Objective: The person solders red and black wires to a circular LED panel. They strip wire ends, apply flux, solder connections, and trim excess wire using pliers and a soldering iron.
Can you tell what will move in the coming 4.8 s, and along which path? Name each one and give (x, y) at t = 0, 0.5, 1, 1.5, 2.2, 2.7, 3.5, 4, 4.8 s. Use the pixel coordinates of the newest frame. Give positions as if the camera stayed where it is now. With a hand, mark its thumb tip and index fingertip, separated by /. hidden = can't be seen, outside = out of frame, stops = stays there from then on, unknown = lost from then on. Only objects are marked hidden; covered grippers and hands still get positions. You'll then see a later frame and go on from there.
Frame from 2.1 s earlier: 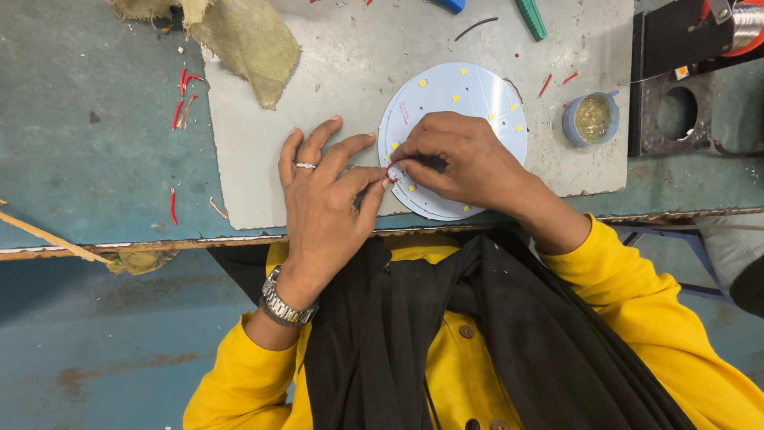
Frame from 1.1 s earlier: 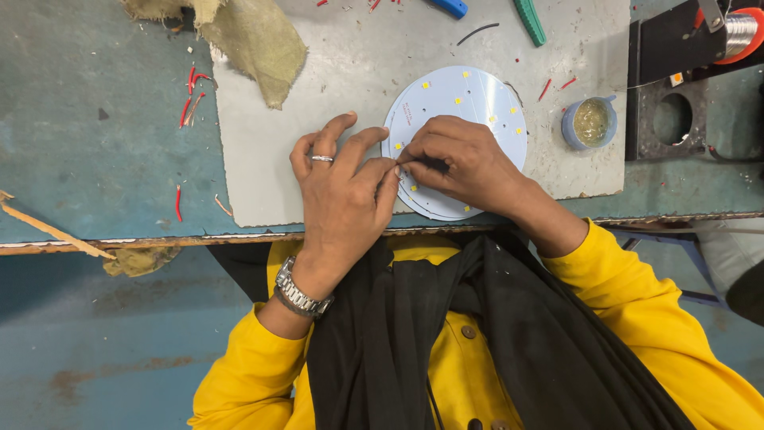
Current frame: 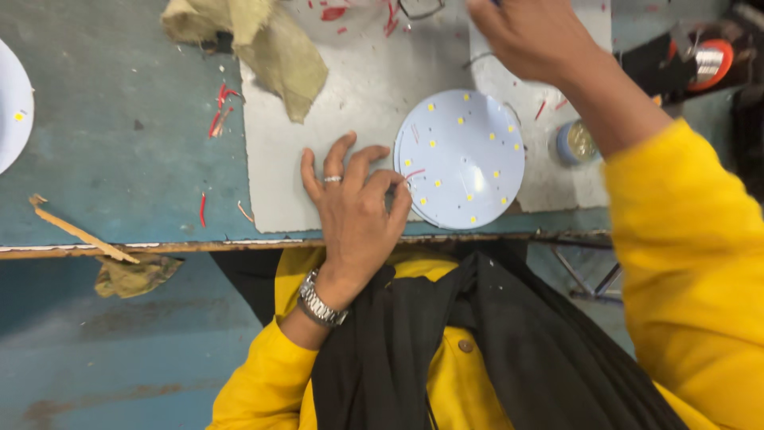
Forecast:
blue-handled wire cutters: (463, 113) (467, 195) (448, 196) (446, 195) (448, 194) (449, 194) (442, 193) (421, 53) (416, 29)
short red lead wire: (407, 178) (409, 175) (407, 176) (407, 176) (407, 176) (408, 175) (405, 177) (405, 183) (396, 192)

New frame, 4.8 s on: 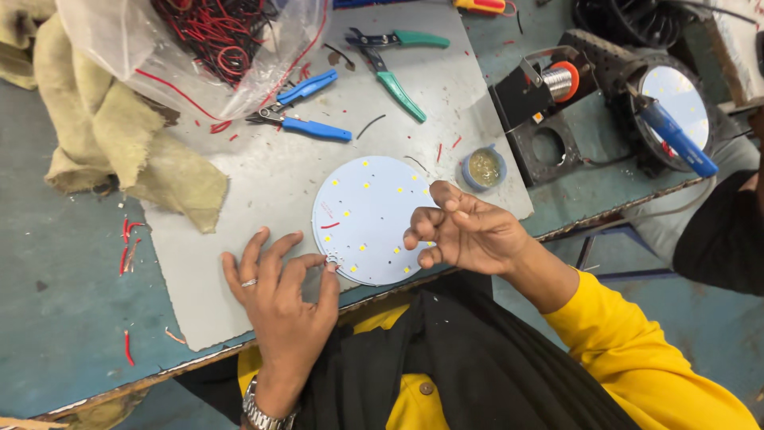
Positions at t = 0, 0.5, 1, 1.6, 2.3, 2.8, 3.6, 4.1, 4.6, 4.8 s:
green-handled wire stripper: (394, 60) (394, 60) (414, 65) (405, 257) (398, 274) (395, 273) (397, 274) (397, 274) (401, 272) (401, 266)
left hand: (329, 270)/(321, 267) (330, 285)/(317, 274) (335, 272)/(328, 257) (344, 264)/(340, 267) (344, 265)/(338, 273) (342, 269)/(338, 280) (344, 270)/(337, 281) (346, 270)/(339, 277) stops
right hand: (461, 215)/(457, 211) (438, 118)/(450, 117) (425, 87)/(427, 43) (449, 278)/(404, 260) (436, 305)/(396, 252) (431, 306)/(392, 264) (435, 304)/(394, 257) (436, 301)/(394, 260) (435, 298)/(393, 265) (439, 291)/(398, 258)

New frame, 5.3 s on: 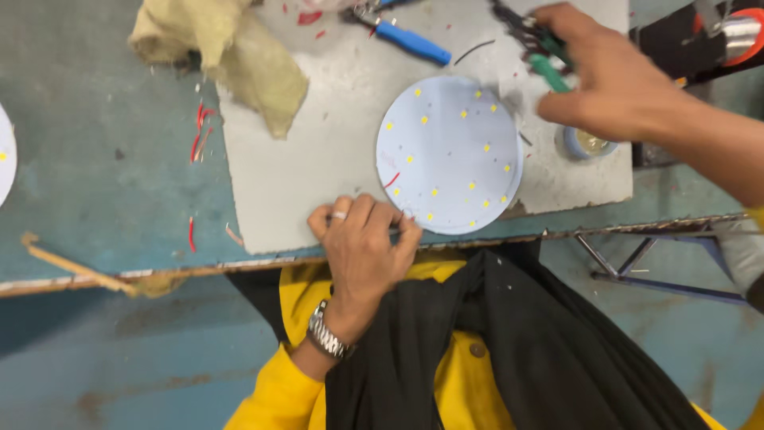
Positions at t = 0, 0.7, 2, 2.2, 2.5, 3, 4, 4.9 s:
green-handled wire stripper: (540, 48) (508, 11) stops
small blue flux cup: (585, 141) (585, 141) (381, 146) (376, 148) (374, 151) (372, 153) (373, 157) (375, 160)
short red lead wire: (408, 217) (399, 196) (359, 174) stops
left hand: (408, 215)/(394, 225) (397, 198)/(390, 194) (348, 194)/(352, 174) (351, 195)/(351, 174) (353, 196)/(352, 173) stops
right hand: (548, 96)/(547, 20) (596, 130)/(635, 38) (398, 177)/(396, 90) (396, 181)/(392, 95) (392, 183)/(394, 97) (391, 183)/(385, 102) (393, 184)/(389, 106) (395, 188)/(385, 110)

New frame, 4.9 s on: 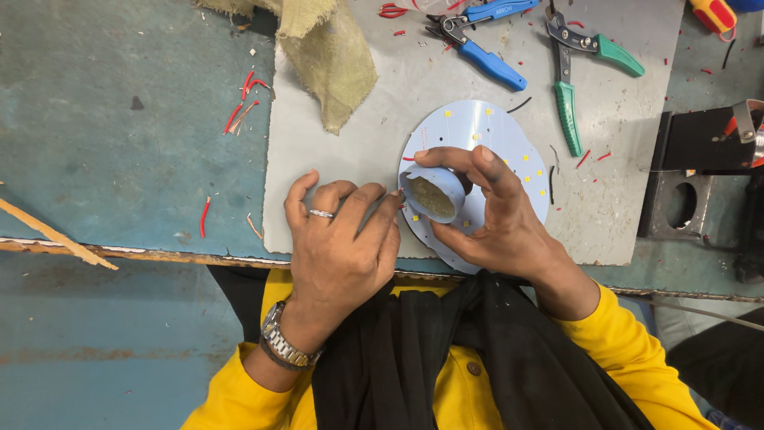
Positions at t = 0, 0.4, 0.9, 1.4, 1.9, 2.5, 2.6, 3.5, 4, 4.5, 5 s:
small blue flux cup: (432, 193) (432, 198) (518, 174) (618, 165) (628, 169) stops
blue soldering iron: hidden hidden hidden hidden hidden hidden hidden hidden outside outside (686, 290)
round white LED panel: (472, 174) (472, 174) (472, 174) (472, 174) (474, 182) (483, 182) (483, 183) (492, 189) stops
short red lead wire: (400, 198) (399, 198) (399, 200) (398, 199) (399, 204) (395, 207) (393, 207) (391, 206) (346, 207) (344, 204) (321, 202)
left hand: (388, 218)/(394, 195) (389, 217)/(393, 195) (387, 208)/(383, 200) (394, 199)/(384, 199) (397, 205)/(384, 207) (392, 210)/(377, 213) (391, 209)/(376, 212) (388, 209)/(373, 209) (348, 214)/(333, 202) (342, 210)/(326, 203) (318, 202)/(307, 188)
right hand: (427, 218)/(477, 153) (427, 222)/(472, 160) (500, 203)/(618, 141) (583, 192)/(693, 172) (471, 241)/(522, 181) (461, 234)/(500, 179) (460, 234)/(501, 179) (533, 229)/(592, 189) (759, 265)/outside outside (703, 286)/(686, 279)

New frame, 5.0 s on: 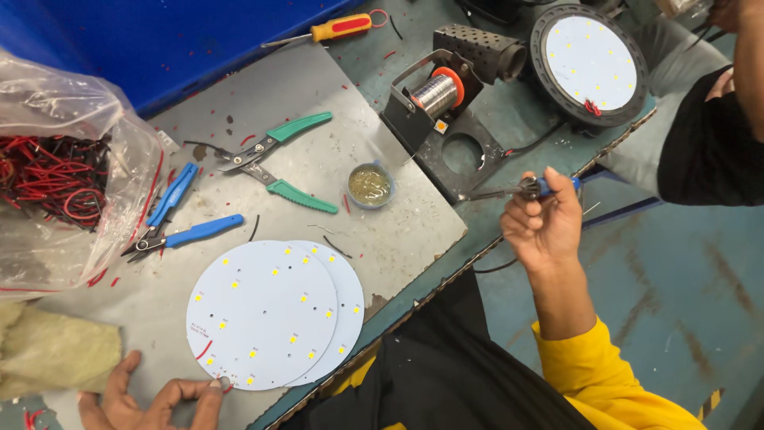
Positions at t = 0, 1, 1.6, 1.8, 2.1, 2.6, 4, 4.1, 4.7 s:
blue soldering iron: (543, 188) (342, 258) (325, 280) (323, 286) (324, 278) (310, 299) (301, 315) (307, 303) (310, 299)
short red lead wire: (223, 383) (245, 350) (244, 350) (243, 352) (243, 355) (242, 358) (240, 363) stops
left hand: (220, 385)/(201, 386) (245, 356)/(237, 367) (245, 359)/(237, 369) (245, 359)/(235, 371) (245, 361)/(235, 375) (243, 364)/(234, 374) (242, 368)/(231, 382) (242, 369)/(230, 383) (239, 373)/(227, 389)
right hand: (554, 172)/(533, 181) (313, 270)/(315, 263) (294, 300)/(292, 290) (290, 306)/(287, 294) (289, 299)/(286, 288) (275, 324)/(270, 315) (263, 340)/(260, 332) (263, 332)/(262, 323) (270, 328)/(266, 315)

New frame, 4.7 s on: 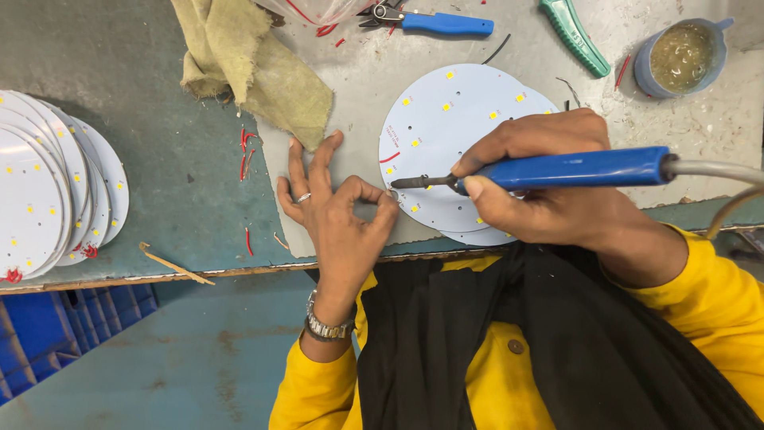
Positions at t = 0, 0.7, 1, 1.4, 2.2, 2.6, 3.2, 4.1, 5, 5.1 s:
blue soldering iron: (531, 172) (588, 161) outside (758, 183) (733, 172) outside outside (577, 130) (567, 134) (564, 139)
short red lead wire: (393, 195) (396, 195) (383, 202) (381, 201) (385, 201) (386, 200) (394, 190) (406, 175) stops
left hand: (391, 201)/(378, 208) (394, 200)/(382, 204) (385, 208)/(372, 209) (379, 208)/(369, 213) (382, 207)/(372, 214) (383, 206)/(373, 213) (395, 188)/(384, 191) (399, 179)/(392, 190) stops
right hand: (472, 179)/(471, 164) (533, 163)/(529, 145) outside (739, 164)/(732, 151) (716, 155)/(711, 142) outside outside (542, 125)/(542, 120) (529, 131)/(530, 125) (528, 136)/(531, 130)

